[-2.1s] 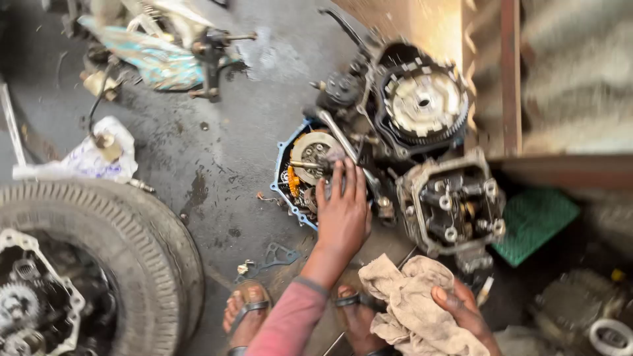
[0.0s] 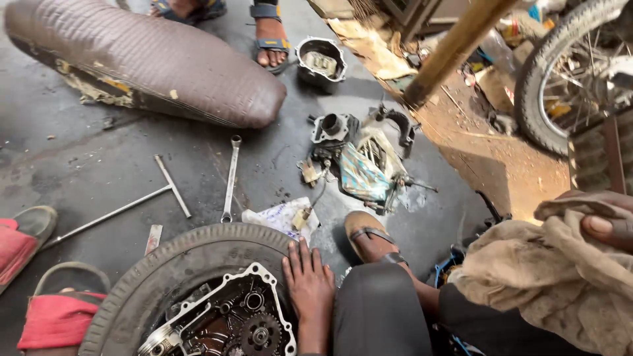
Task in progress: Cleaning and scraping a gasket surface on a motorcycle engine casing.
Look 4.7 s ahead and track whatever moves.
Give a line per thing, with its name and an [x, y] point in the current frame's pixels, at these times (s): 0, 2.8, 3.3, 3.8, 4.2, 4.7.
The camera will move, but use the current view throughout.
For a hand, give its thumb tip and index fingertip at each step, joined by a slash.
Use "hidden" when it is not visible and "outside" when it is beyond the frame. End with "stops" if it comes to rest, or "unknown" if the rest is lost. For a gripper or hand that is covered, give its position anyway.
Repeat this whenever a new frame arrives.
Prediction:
beige cloth rag: [544, 277] hidden hidden hidden [406, 240] [385, 205]
finned engine cylinder block: [332, 134] [519, 288] [503, 222] stops
blue-striped plastic bag of parts: [368, 168] [368, 168] [368, 168] [368, 168] [368, 168] [380, 152]
black metal bracket with long bolts: [401, 190] [401, 190] [401, 190] [411, 189] [423, 193] [409, 174]
right hand: outside/[594, 236] [532, 327]/[554, 331] [544, 247]/[551, 242] [412, 169]/[424, 154] [413, 195]/[423, 196] [414, 173]/[417, 176]

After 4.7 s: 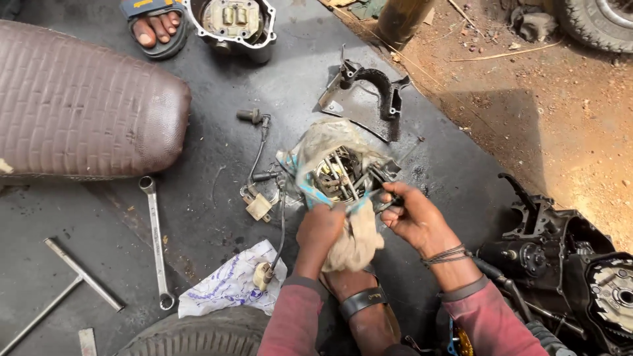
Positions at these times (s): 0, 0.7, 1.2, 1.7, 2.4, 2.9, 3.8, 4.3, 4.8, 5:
beige cloth rag: [354, 239] [344, 270] [324, 271] [342, 273] [343, 253] [288, 258] [321, 235] [314, 246] [328, 233] [325, 238]
blue-striped plastic bag of parts: [334, 166] [329, 172] [320, 177] [301, 176] [331, 169] [317, 190] [332, 173] [353, 179] [429, 213] [576, 250]
black metal bracket with long bolts: [381, 183] [372, 193] [369, 203] [343, 183] [355, 175] [338, 201] hidden hidden hidden hidden
left hand: [341, 202]/[331, 213] [338, 220]/[332, 237] [319, 217]/[311, 229] [340, 218]/[338, 236] [326, 203]/[330, 225] [293, 197]/[283, 225] [328, 192]/[332, 185] [309, 198]/[315, 175] [311, 200]/[316, 192] [316, 211]/[316, 208]
right hand: [388, 186]/[391, 188] [385, 212]/[375, 210] [394, 222]/[395, 212] [343, 168]/[341, 158] [402, 141]/[399, 151] [382, 193]/[393, 194] [325, 226]/[336, 155] [339, 180]/[338, 180] [418, 190]/[404, 188] [533, 228]/[502, 223]

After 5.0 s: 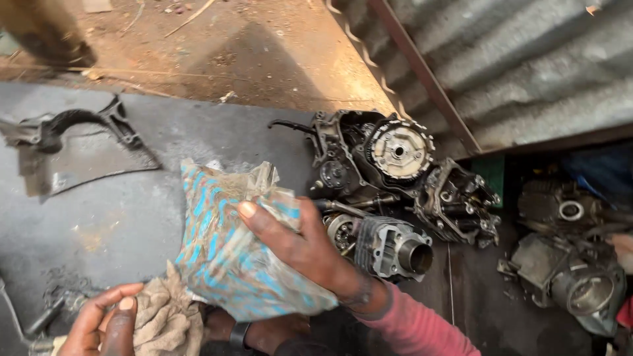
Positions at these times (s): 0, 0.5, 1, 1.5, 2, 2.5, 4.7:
beige cloth rag: [166, 318] [217, 299] [212, 306] [212, 320] [201, 319] [200, 318] outside
blue-striped plastic bag of parts: [247, 242] [565, 338] [490, 302] [437, 281] [439, 277] [439, 267] hidden
left hand: [131, 309]/[133, 302] [196, 275]/[195, 270] [192, 279]/[189, 276] [198, 281]/[195, 275] [185, 285]/[184, 278] [183, 287]/[185, 280] [202, 319]/[201, 326]
right hand: [250, 216]/[240, 222] outside [570, 298]/[559, 292] [469, 274]/[453, 269] [431, 309]/[453, 270] [441, 265]/[441, 255] unknown

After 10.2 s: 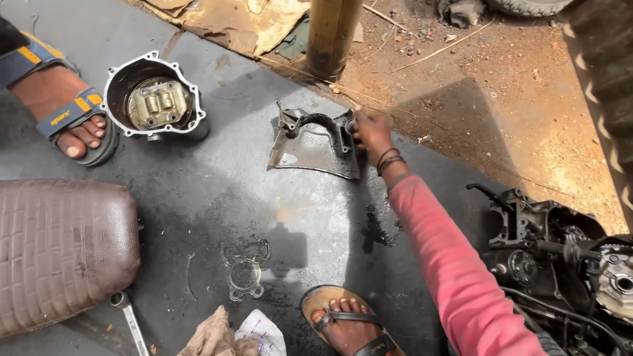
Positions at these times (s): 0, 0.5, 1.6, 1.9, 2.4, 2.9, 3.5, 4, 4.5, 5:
beige cloth rag: hidden [217, 346] outside outside outside outside [211, 351] [208, 353] [215, 349] outside
black sprocket cover: [316, 140] [311, 123] [294, 148] [339, 70] [300, 149] [379, 111] [335, 153] [389, 134] [370, 132] [328, 170]
right hand: [355, 107]/[353, 120] [364, 93]/[369, 92] [330, 156]/[316, 144] [410, 73]/[398, 59] [312, 180]/[307, 153] [414, 100]/[402, 84] [358, 174]/[343, 153] [433, 131]/[427, 111] [434, 119]/[418, 108] [349, 199]/[329, 178]

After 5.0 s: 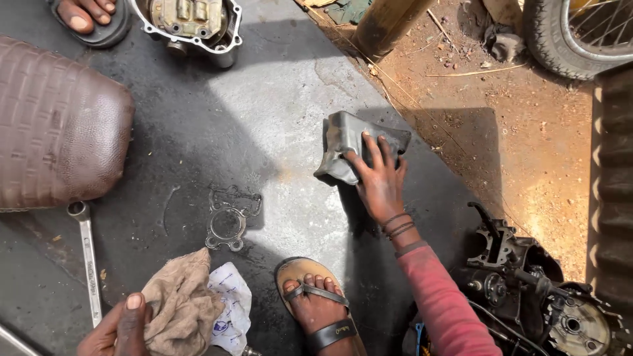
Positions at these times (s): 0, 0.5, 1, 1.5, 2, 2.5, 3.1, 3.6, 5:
beige cloth rag: [181, 307] [182, 308] [185, 306] [187, 311] [185, 312] [188, 313] [198, 316] [186, 314] [200, 313]
black sprocket cover: [361, 146] [535, 84] [445, 136] [318, 173] [374, 85] [318, 125] [371, 76] [363, 108] [367, 214]
left hand: [137, 295]/[148, 301] [134, 298]/[149, 304] [138, 295]/[155, 304] [142, 299]/[163, 304] [144, 299]/[167, 314] [148, 298]/[169, 306] [156, 304]/[177, 308] [147, 300]/[164, 317] [162, 298]/[181, 321]
right hand: [361, 183]/[349, 156] [498, 127]/[522, 116] [450, 147]/[459, 134] [320, 193]/[307, 180] [398, 110]/[395, 104] [343, 162]/[323, 139] [369, 116]/[353, 101] [372, 124]/[373, 102] [402, 198]/[373, 192]

